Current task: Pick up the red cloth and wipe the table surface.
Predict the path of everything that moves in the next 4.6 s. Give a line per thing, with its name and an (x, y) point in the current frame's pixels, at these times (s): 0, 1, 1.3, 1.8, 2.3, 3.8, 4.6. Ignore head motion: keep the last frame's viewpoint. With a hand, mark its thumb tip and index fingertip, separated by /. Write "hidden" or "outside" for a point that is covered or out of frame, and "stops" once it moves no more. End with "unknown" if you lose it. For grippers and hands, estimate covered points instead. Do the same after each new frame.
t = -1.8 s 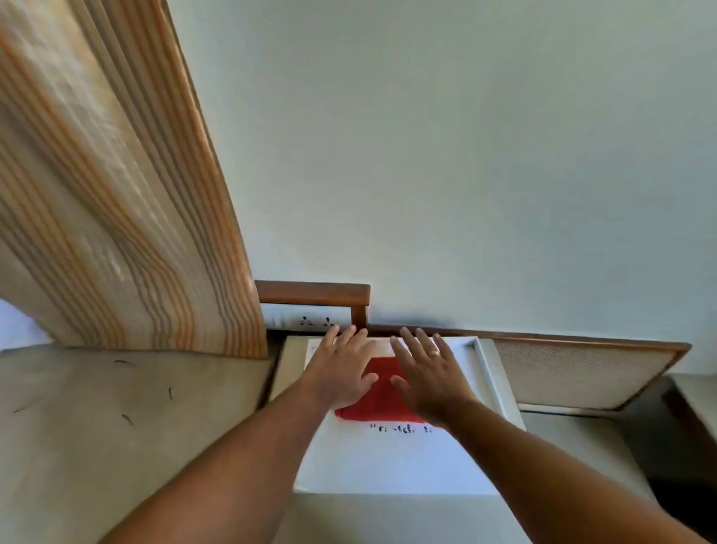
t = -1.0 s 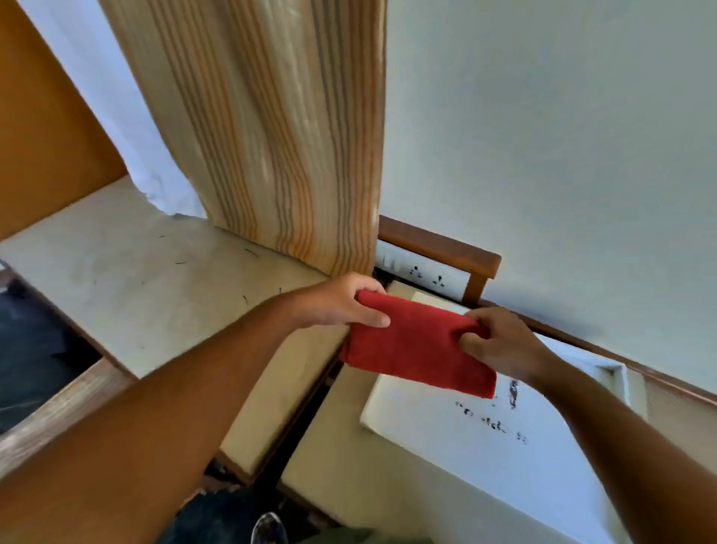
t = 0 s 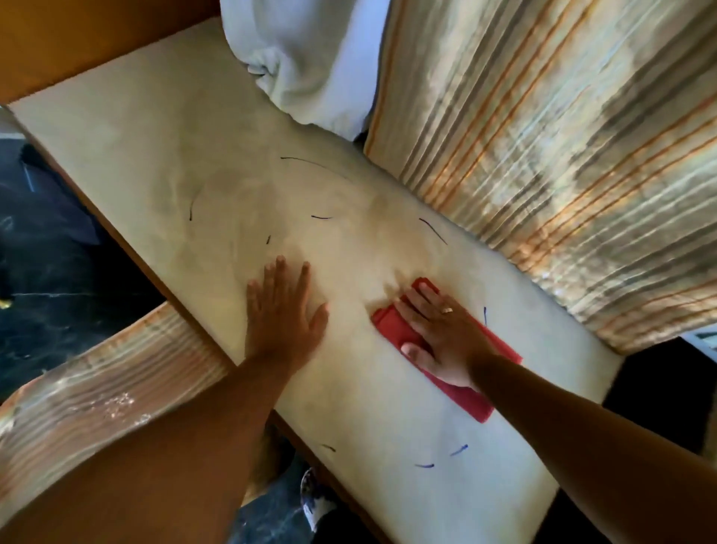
red cloth: (446, 349) (496, 375) (446, 412) (457, 357) (436, 474) (379, 486) (324, 391)
left hand: (322, 305)/(302, 266) (325, 304)/(303, 264) (326, 306)/(303, 266) (325, 305)/(302, 266) (324, 305)/(302, 266) (320, 310)/(303, 269) (242, 226)/(230, 189)
right hand: (401, 342)/(399, 301) (459, 350)/(453, 310) (410, 400)/(389, 367) (431, 330)/(415, 306) (388, 471)/(380, 415) (321, 482)/(345, 427) (276, 371)/(295, 328)

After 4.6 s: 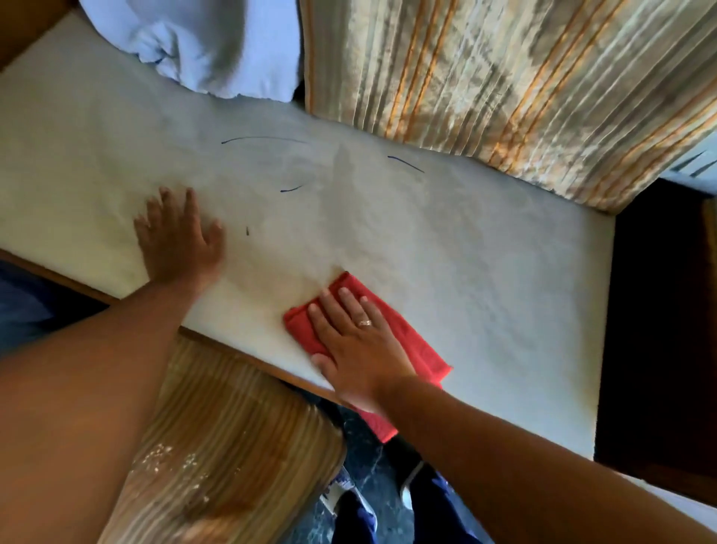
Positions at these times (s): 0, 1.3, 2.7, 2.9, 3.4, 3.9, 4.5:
red cloth: (367, 352) (387, 310) (409, 217) (442, 172) (338, 167) (292, 190) (257, 223)
left hand: (215, 226)/(185, 193) (206, 218)/(180, 189) (208, 218)/(184, 198) (209, 217)/(184, 199) (205, 215)/(183, 194) (181, 215)/(150, 186) (100, 180)/(62, 149)
right hand: (315, 351)/(315, 304) (363, 342)/(326, 307) (375, 221)/(360, 193) (404, 154)/(413, 122) (303, 161)/(291, 136) (246, 188)/(238, 163) (221, 228)/(214, 193)

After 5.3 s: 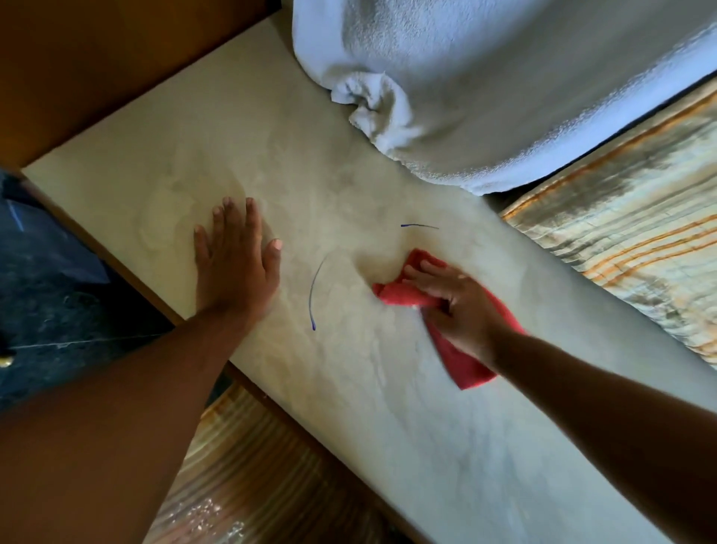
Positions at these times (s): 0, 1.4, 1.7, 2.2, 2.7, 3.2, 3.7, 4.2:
red cloth: (450, 319) (423, 266) (466, 251) (437, 258) (441, 252) (357, 258) (332, 235) (356, 326)
left hand: (273, 242)/(246, 202) (271, 243)/(245, 203) (270, 243)/(245, 205) (271, 243)/(246, 205) (270, 244)/(249, 208) (255, 244)/(251, 207) (230, 236)/(220, 197) (228, 235)/(223, 197)
right hand: (424, 307)/(399, 276) (380, 244)/(391, 209) (434, 231)/(442, 195) (398, 239)/(403, 208) (403, 227)/(394, 192) (315, 256)/(305, 225) (283, 232)/(278, 192) (321, 339)/(297, 318)

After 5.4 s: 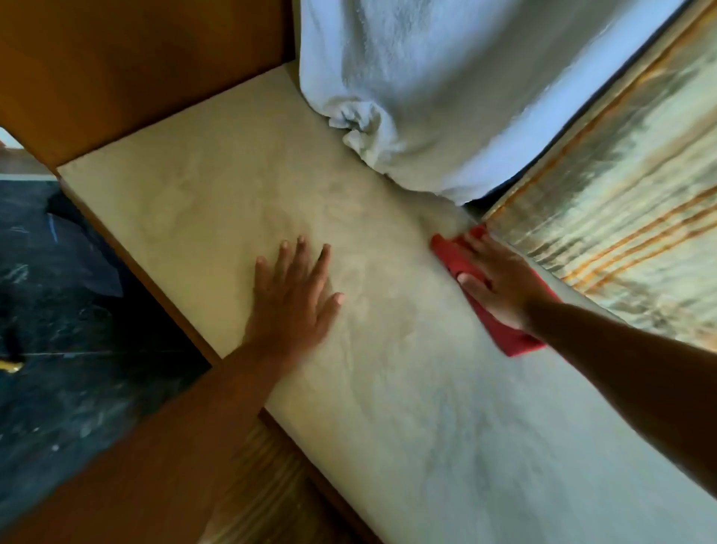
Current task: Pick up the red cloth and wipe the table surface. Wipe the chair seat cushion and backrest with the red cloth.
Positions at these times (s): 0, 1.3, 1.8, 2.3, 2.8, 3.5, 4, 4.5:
red cloth: (496, 292) outside (163, 485) outside (194, 475) (152, 517) (157, 505) (162, 494)
left hand: (333, 293)/(321, 246) outside/(76, 517) (109, 488)/(106, 459) (108, 486)/(108, 460) (163, 433)/(156, 441) (99, 479)/(107, 455) (100, 474)/(106, 450) (131, 512)/(118, 479)
right hand: (459, 272)/(459, 239) (193, 519)/(182, 493) (153, 532)/(130, 493) outside (163, 474)/(171, 451) (145, 496)/(152, 511) unknown

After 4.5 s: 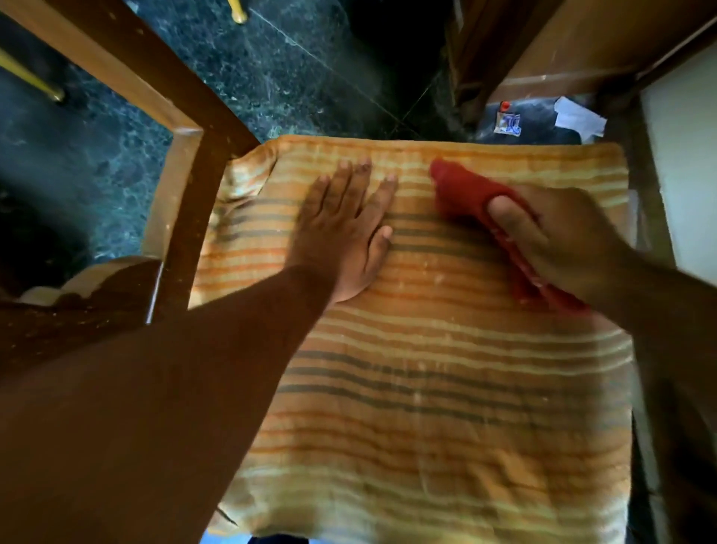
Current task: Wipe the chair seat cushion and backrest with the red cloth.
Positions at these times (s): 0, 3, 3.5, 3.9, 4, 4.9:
red cloth: (502, 233) hidden (541, 270) (467, 377) (452, 399) (496, 302)

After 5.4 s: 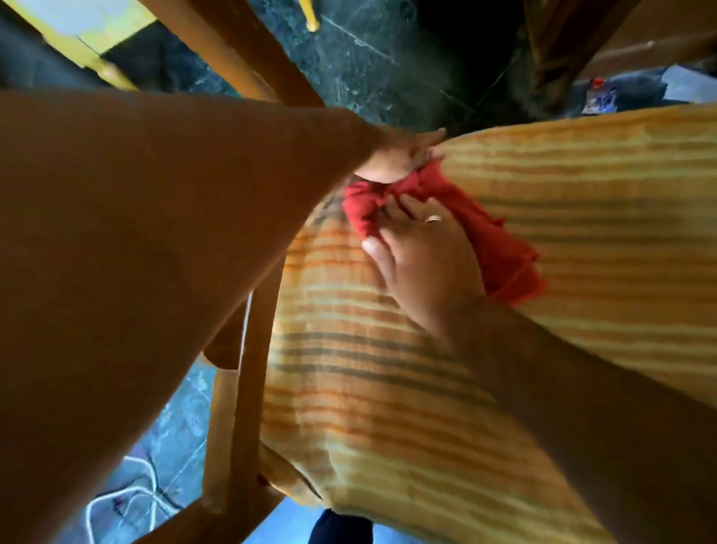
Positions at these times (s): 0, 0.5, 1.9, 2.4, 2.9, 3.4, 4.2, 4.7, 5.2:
red cloth: (448, 230) (469, 424) outside hidden hidden hidden hidden hidden hidden
right hand: (368, 227)/(374, 212) (406, 448)/(387, 412) (642, 482)/(590, 511) unknown

